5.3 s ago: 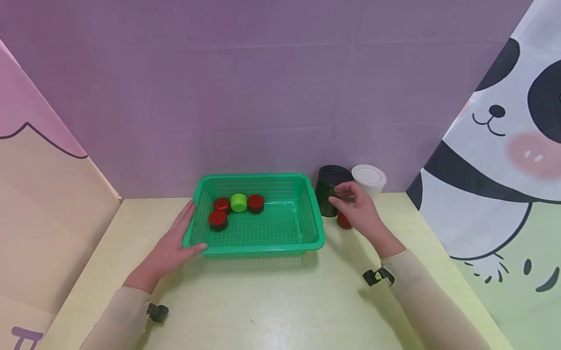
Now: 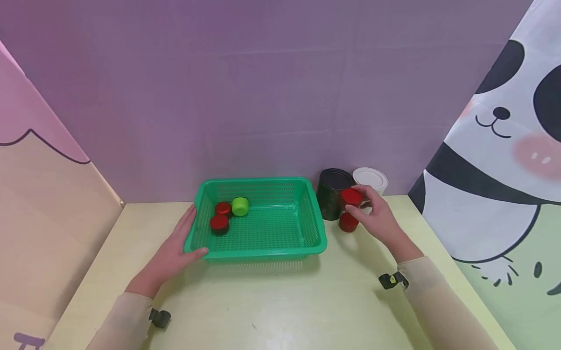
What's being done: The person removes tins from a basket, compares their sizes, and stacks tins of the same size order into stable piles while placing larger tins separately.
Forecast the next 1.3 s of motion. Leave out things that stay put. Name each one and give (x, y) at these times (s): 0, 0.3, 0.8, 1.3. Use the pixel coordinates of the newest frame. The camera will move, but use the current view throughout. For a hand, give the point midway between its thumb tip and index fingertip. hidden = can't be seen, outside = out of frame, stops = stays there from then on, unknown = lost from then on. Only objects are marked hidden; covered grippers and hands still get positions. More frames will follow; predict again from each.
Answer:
small red tin: (352, 198) (356, 202) (356, 211) (354, 213)
right hand: (357, 196) (362, 200) (362, 208) (360, 211)

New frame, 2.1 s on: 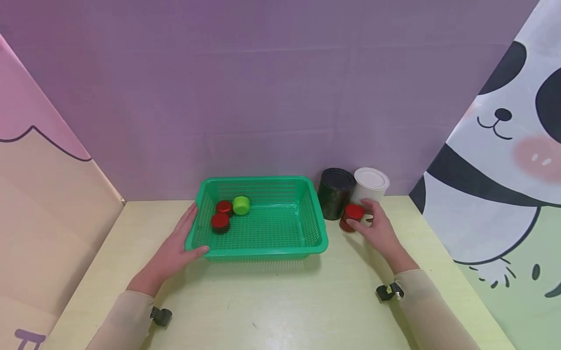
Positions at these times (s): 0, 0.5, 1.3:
right hand: (363, 209) (357, 199) (281, 179)

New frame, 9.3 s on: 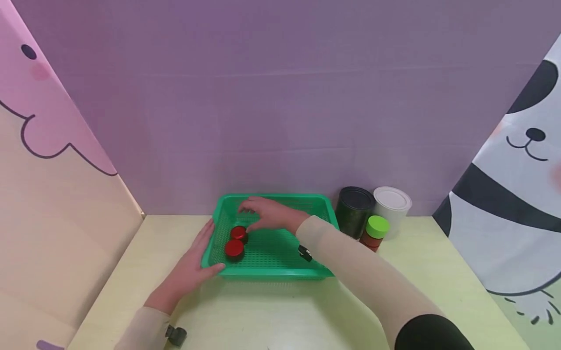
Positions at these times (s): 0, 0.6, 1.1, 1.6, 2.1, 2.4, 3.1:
small rounded red tin: (238, 234) (238, 234) (238, 233) (240, 232) (243, 223) (250, 209) (291, 207)
right hand: (255, 222) (250, 231) (249, 232) (251, 233) (254, 223) (262, 211) (298, 205)

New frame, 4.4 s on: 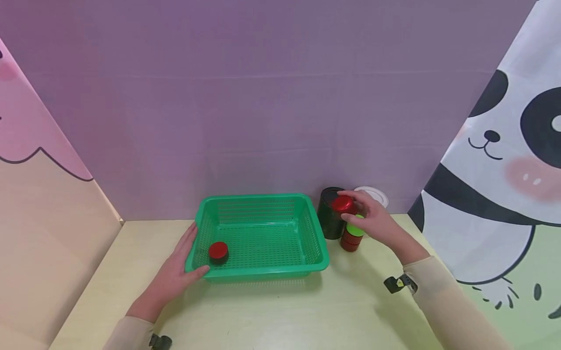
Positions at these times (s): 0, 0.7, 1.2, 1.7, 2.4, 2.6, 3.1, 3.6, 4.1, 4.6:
small rounded red tin: (343, 205) (360, 207) (366, 209) (368, 212) (365, 213) stops
right hand: (349, 204) (367, 205) (370, 206) (369, 206) (365, 210) (365, 210) (363, 211) (363, 209) (322, 203) (267, 221)

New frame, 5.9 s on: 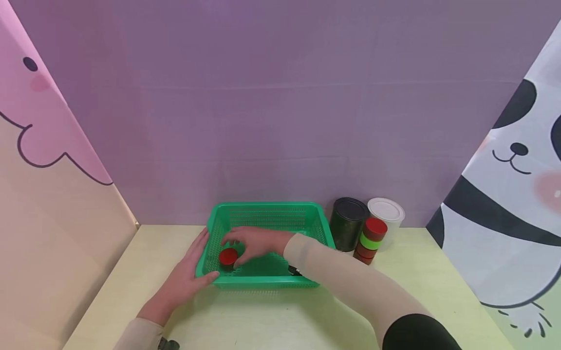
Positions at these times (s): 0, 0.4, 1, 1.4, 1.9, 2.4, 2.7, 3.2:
small red tin: (228, 259) (229, 259) (228, 259) (229, 258) (233, 250) (243, 239) (257, 227) (285, 218)
right hand: (241, 254) (241, 255) (241, 255) (241, 255) (246, 250) (254, 239) (266, 226) (294, 215)

